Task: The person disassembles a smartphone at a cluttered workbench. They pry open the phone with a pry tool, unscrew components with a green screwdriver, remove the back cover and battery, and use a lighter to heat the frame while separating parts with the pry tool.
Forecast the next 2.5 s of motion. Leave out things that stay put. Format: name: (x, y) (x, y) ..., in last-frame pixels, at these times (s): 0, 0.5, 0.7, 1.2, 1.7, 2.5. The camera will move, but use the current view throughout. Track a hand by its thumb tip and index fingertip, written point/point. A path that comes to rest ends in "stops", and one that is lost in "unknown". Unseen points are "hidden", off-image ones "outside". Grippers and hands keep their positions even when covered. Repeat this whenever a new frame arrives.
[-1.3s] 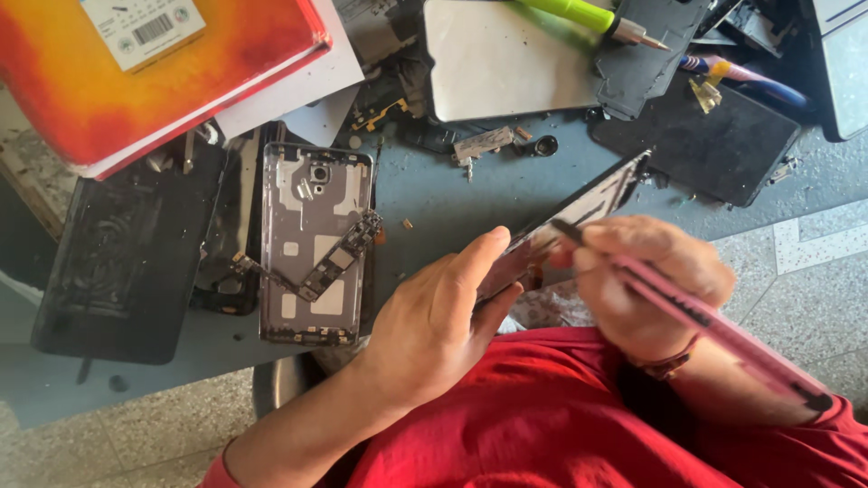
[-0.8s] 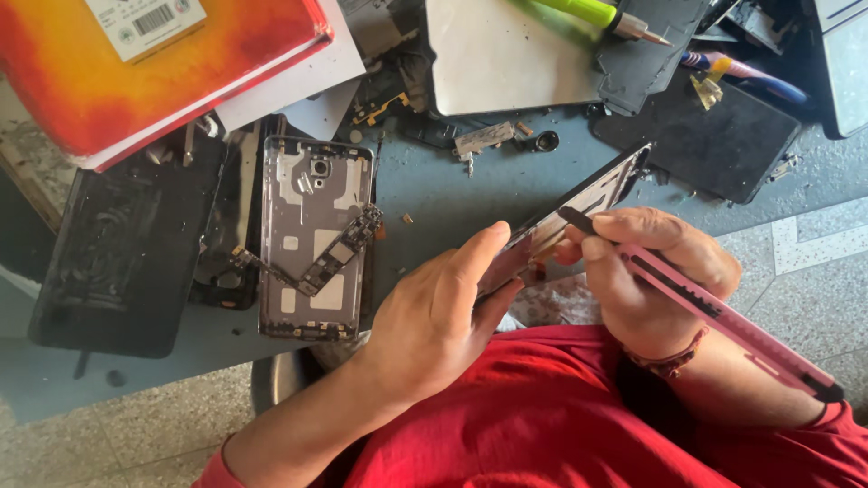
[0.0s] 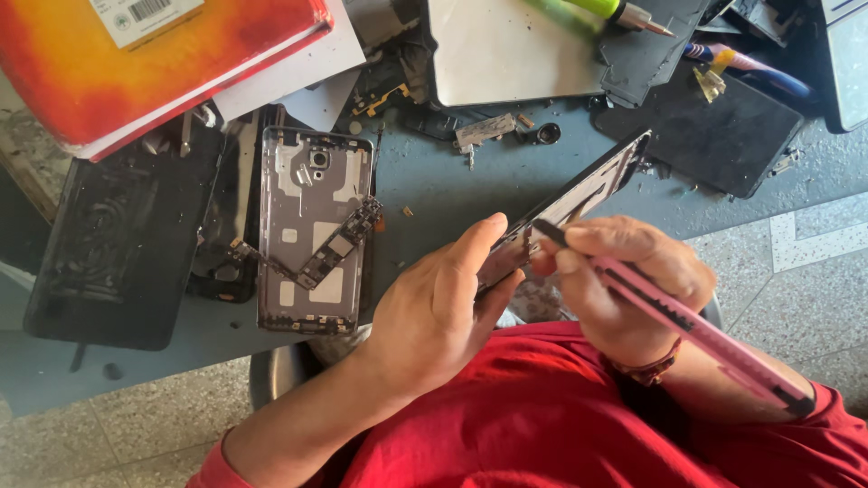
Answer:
pink utility knife: (681, 319) (665, 326) (637, 342) (635, 346) (684, 321) (737, 282)
right hand: (566, 251)/(574, 238) (553, 256)/(561, 246) (529, 271)/(540, 261) (524, 279)/(536, 267) (568, 249)/(579, 238) (637, 197)/(651, 196)

